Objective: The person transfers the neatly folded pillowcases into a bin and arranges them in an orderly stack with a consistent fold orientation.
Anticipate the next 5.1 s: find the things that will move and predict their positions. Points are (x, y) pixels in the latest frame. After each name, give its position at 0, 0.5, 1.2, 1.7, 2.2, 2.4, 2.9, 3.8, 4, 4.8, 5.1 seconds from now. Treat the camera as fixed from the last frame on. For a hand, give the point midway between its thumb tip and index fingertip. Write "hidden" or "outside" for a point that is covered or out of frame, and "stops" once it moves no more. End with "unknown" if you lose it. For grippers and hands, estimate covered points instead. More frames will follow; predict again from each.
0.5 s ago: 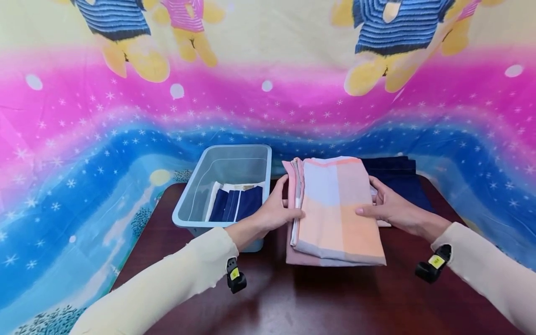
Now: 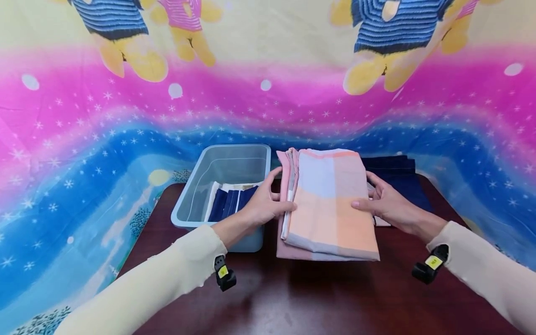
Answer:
pink and peach plaid pillowcase: (326, 202) (315, 195) (297, 189) (285, 189) (272, 184) (266, 182) (251, 176) (232, 170) (231, 172) (228, 184) (228, 184)
left hand: (292, 185) (282, 179) (263, 172) (252, 170) (241, 167) (237, 166) (225, 163) (209, 157) (208, 158) (210, 172) (211, 174)
right hand: (360, 184) (352, 178) (334, 172) (322, 171) (309, 167) (302, 165) (287, 161) (266, 155) (264, 157) (254, 166) (254, 167)

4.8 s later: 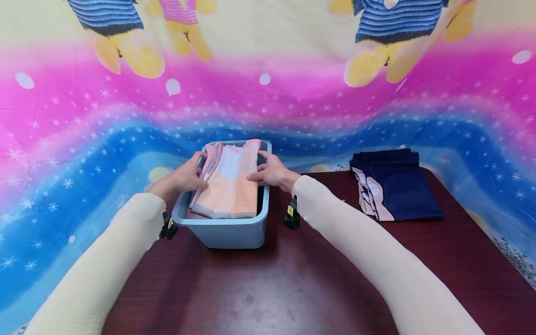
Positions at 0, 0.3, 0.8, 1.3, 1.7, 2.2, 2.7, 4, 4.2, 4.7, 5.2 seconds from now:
pink and peach plaid pillowcase: (228, 181) (229, 181) (229, 184) (228, 185) (229, 186) (237, 197) stops
left hand: (210, 169) (211, 171) (213, 174) (213, 176) (213, 177) (217, 180) (220, 178) (240, 183) (246, 183) (261, 180) (280, 183)
right hand: (255, 162) (254, 164) (253, 165) (253, 166) (253, 167) (250, 169) (259, 168) (296, 173) (302, 174) (318, 176) (334, 177)

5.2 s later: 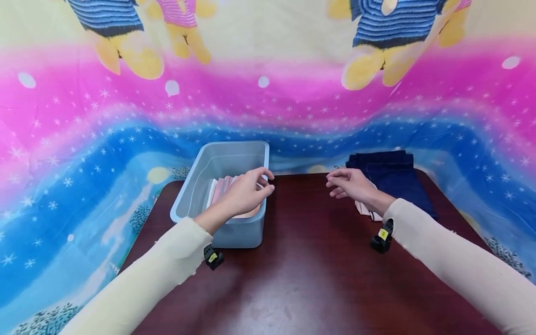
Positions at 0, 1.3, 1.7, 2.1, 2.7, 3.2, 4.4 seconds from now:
navy pillowcase with pink print: (391, 182) (391, 182) (391, 182) (387, 184) (386, 186) (382, 189) (357, 204)
left hand: (278, 183) (317, 208) (316, 221) (312, 229) (312, 235) (312, 235) (316, 233)
right hand: (331, 178) (376, 190) (383, 198) (383, 203) (379, 208) (375, 214) (356, 234)

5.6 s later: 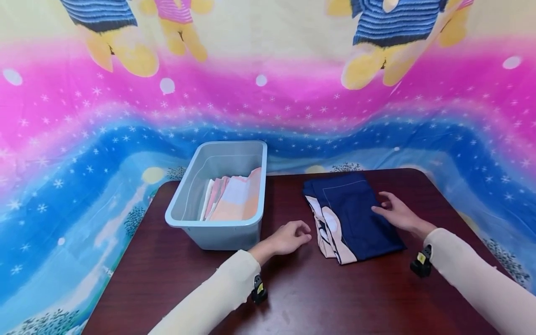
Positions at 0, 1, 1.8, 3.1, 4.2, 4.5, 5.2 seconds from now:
navy pillowcase with pink print: (350, 217) (347, 221) (341, 235) stops
right hand: (379, 200) (372, 215) (367, 230) stops

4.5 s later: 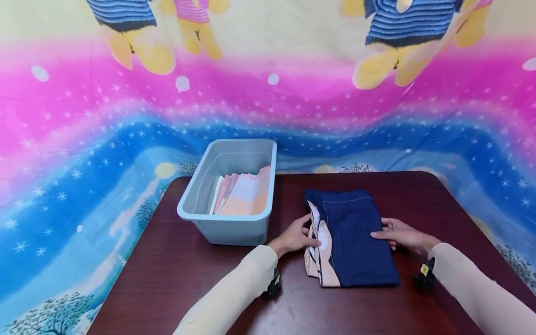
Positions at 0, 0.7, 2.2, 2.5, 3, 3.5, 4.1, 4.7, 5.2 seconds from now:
navy pillowcase with pink print: (349, 237) (348, 237) (351, 233) (352, 231) (354, 228) (355, 221) (348, 211) (339, 200) (326, 195)
left hand: (321, 228) (320, 227) (322, 222) (321, 220) (322, 217) (320, 208) (314, 195) (303, 182) (290, 177)
right hand: (373, 228) (373, 229) (378, 221) (378, 218) (380, 213) (380, 206) (377, 197) (369, 187) (357, 181)

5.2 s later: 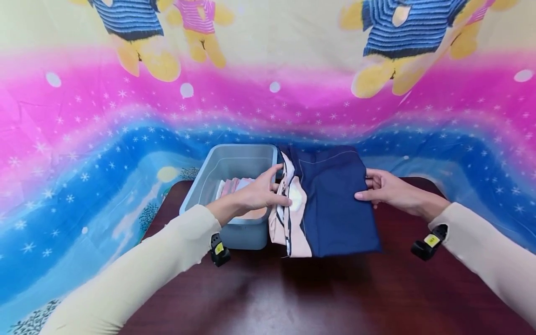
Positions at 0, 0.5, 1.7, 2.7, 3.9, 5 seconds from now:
navy pillowcase with pink print: (325, 200) (313, 198) (286, 187) (262, 180) (239, 172) (234, 170)
left hand: (291, 181) (281, 179) (254, 170) (234, 163) (215, 154) (210, 150)
right hand: (355, 187) (343, 183) (315, 172) (291, 166) (269, 161) (260, 159)

